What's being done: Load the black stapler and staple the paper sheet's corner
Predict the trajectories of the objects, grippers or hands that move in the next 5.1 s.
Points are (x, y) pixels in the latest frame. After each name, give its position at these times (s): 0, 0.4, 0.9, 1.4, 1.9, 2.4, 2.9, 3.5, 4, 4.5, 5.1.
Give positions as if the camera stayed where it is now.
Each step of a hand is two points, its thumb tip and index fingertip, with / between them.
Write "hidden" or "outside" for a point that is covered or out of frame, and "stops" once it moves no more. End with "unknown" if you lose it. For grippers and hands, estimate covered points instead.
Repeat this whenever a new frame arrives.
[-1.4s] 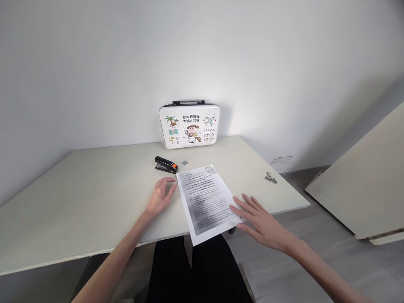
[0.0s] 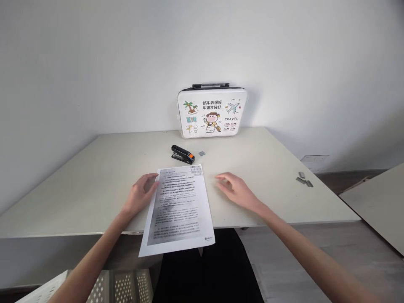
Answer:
black stapler: (182, 155) (181, 156) (204, 165) (250, 189) (252, 188) stops
printed paper sheet: (179, 208) (181, 210) (180, 208) (167, 201) (168, 197) stops
small strip of staples: (202, 154) (202, 154) (202, 154) (202, 154) (202, 154) (202, 154) (202, 154) (209, 158) (217, 163) (219, 180) (224, 186)
left hand: (159, 182)/(158, 177) (160, 186)/(156, 179) (162, 187)/(159, 179) (159, 181)/(157, 176) (205, 191)/(205, 188) (238, 191)/(233, 189) (220, 188)/(217, 182) (204, 152)/(204, 154) (218, 162)/(215, 165) (223, 181)/(223, 180) (230, 187)/(229, 188)
right hand: (219, 184)/(215, 180) (185, 160)/(187, 154) (212, 168)/(211, 163) (257, 191)/(253, 186) (268, 182)/(256, 181) (267, 182)/(256, 181) (254, 191)/(252, 183) stops

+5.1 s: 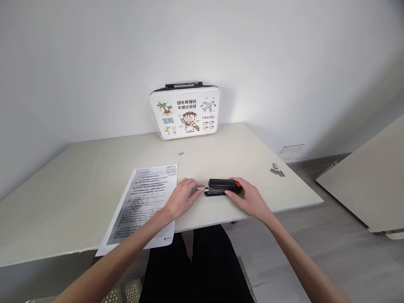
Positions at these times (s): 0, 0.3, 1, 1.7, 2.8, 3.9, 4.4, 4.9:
printed paper sheet: (142, 206) (142, 206) (142, 206) (142, 206) (142, 206) (154, 228) (165, 246) (179, 247)
left hand: (204, 190)/(205, 190) (204, 190)/(205, 190) (200, 198)/(200, 196) (203, 204)/(204, 200) (213, 199)/(206, 198) (168, 178)/(165, 176) (182, 189)/(181, 186) (189, 192)/(188, 187)

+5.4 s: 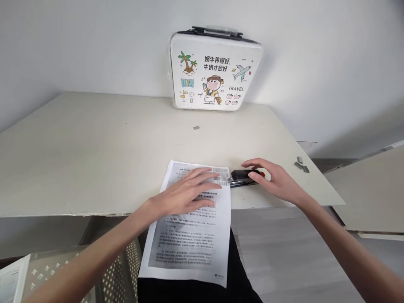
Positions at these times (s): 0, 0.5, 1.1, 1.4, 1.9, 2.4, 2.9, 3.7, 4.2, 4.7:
black stapler: (246, 177) (239, 177) (234, 179) stops
printed paper sheet: (191, 219) (191, 216) (192, 213) (192, 214) (192, 213) stops
right hand: (249, 172)/(244, 168) (236, 158)/(227, 163) (230, 160)/(224, 167) (230, 161)/(224, 167) stops

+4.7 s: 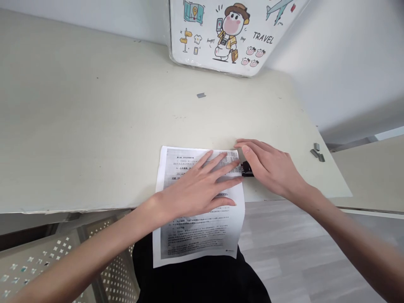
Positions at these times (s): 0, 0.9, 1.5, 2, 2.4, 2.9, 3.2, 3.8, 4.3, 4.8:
black stapler: (247, 168) (248, 169) (248, 169) (246, 169) (252, 167) (260, 165) (276, 164) (275, 163) (278, 159) (296, 153)
printed paper sheet: (200, 207) (200, 207) (200, 206) (200, 206) (202, 205) (194, 201) (191, 205) (213, 174) (210, 166) (243, 151)
right hand: (247, 148)/(235, 152) (249, 147)/(236, 151) (249, 148)/(235, 153) (245, 151)/(232, 151) (240, 153)/(230, 145) (258, 170)/(255, 162) (274, 169)/(274, 160) (277, 169)/(273, 161) (280, 164)/(276, 157) (300, 158)/(296, 152)

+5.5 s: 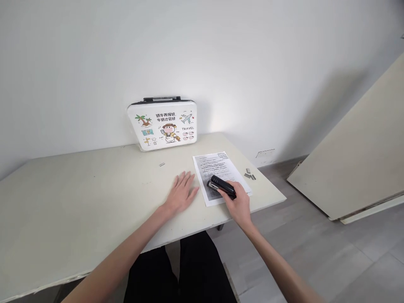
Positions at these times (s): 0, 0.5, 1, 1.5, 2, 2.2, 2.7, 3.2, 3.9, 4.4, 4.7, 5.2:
black stapler: (222, 187) (194, 188) (170, 191) (173, 192) (173, 191) (173, 190) (147, 196) (163, 186) (144, 176) (140, 172) stops
small strip of staples: hidden hidden hidden hidden hidden hidden hidden hidden hidden (139, 195) (144, 195) (153, 193)
left hand: (197, 187)/(195, 175) (156, 187)/(161, 187) (151, 185)/(156, 186) (148, 185)/(153, 185) (143, 182)/(147, 184) (139, 180)/(148, 182) (139, 184)/(148, 184) (153, 193)/(154, 179) (128, 186)/(131, 187) (130, 183)/(145, 179) (136, 181)/(155, 179) (142, 182)/(161, 183)
right hand: (222, 189)/(223, 185) (194, 191)/(197, 186) (174, 189)/(174, 185) (187, 182)/(182, 183) (177, 192)/(179, 186) (177, 194)/(179, 188) (158, 199)/(153, 203) (176, 189)/(167, 188) (146, 179)/(149, 175) (137, 198)/(141, 195) (149, 197)/(150, 195) (150, 197)/(153, 191)

